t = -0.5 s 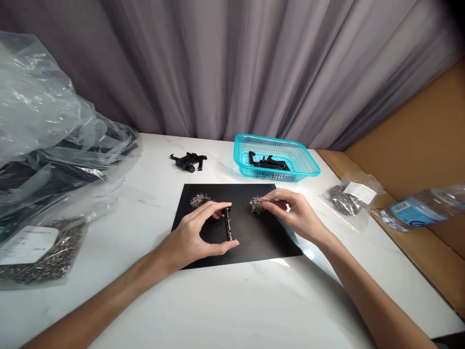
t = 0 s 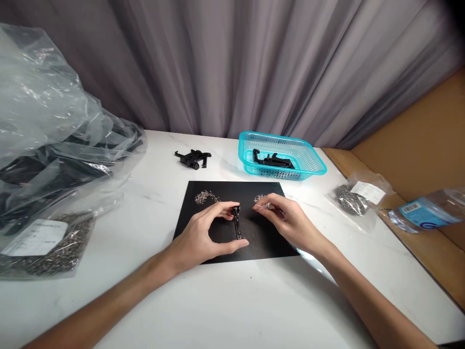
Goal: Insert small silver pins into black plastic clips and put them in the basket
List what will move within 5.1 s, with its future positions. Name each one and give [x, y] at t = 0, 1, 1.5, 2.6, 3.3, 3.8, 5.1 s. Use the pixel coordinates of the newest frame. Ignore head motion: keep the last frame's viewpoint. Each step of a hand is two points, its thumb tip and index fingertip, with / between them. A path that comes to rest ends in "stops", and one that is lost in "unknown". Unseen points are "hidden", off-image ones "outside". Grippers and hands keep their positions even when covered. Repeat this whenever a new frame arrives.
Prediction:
black plastic clip: [237, 223] [235, 221] [238, 235] [236, 237] [236, 238] [238, 238] [241, 235]
thin silver pin: [259, 207] [262, 206] [258, 214] [242, 217] [247, 223] [248, 229] [260, 215]
left hand: [244, 243]/[239, 206] [245, 238]/[237, 207] [244, 258]/[244, 220] [251, 257]/[239, 222] [252, 256]/[240, 222] [250, 256]/[241, 223] [248, 254]/[243, 221]
right hand: [258, 208]/[255, 212] [259, 208]/[257, 213] [252, 217]/[249, 220] [242, 219]/[241, 220] [246, 220]/[241, 223] [248, 222]/[241, 225] [249, 220]/[252, 222]

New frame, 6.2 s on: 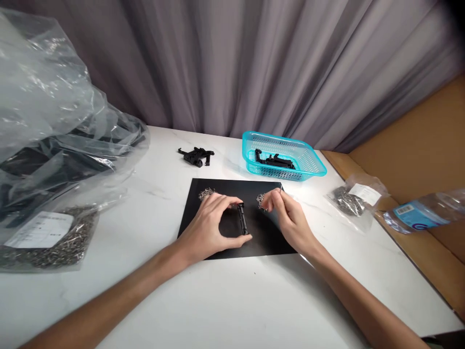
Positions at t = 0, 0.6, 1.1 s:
black plastic clip: [242, 219] [281, 156] [275, 157]
left hand: [247, 236]/[242, 207] [234, 212]/[233, 199] [199, 180]/[193, 199]
right hand: [271, 195]/[267, 213] [287, 158]/[283, 161] [212, 171]/[206, 167]

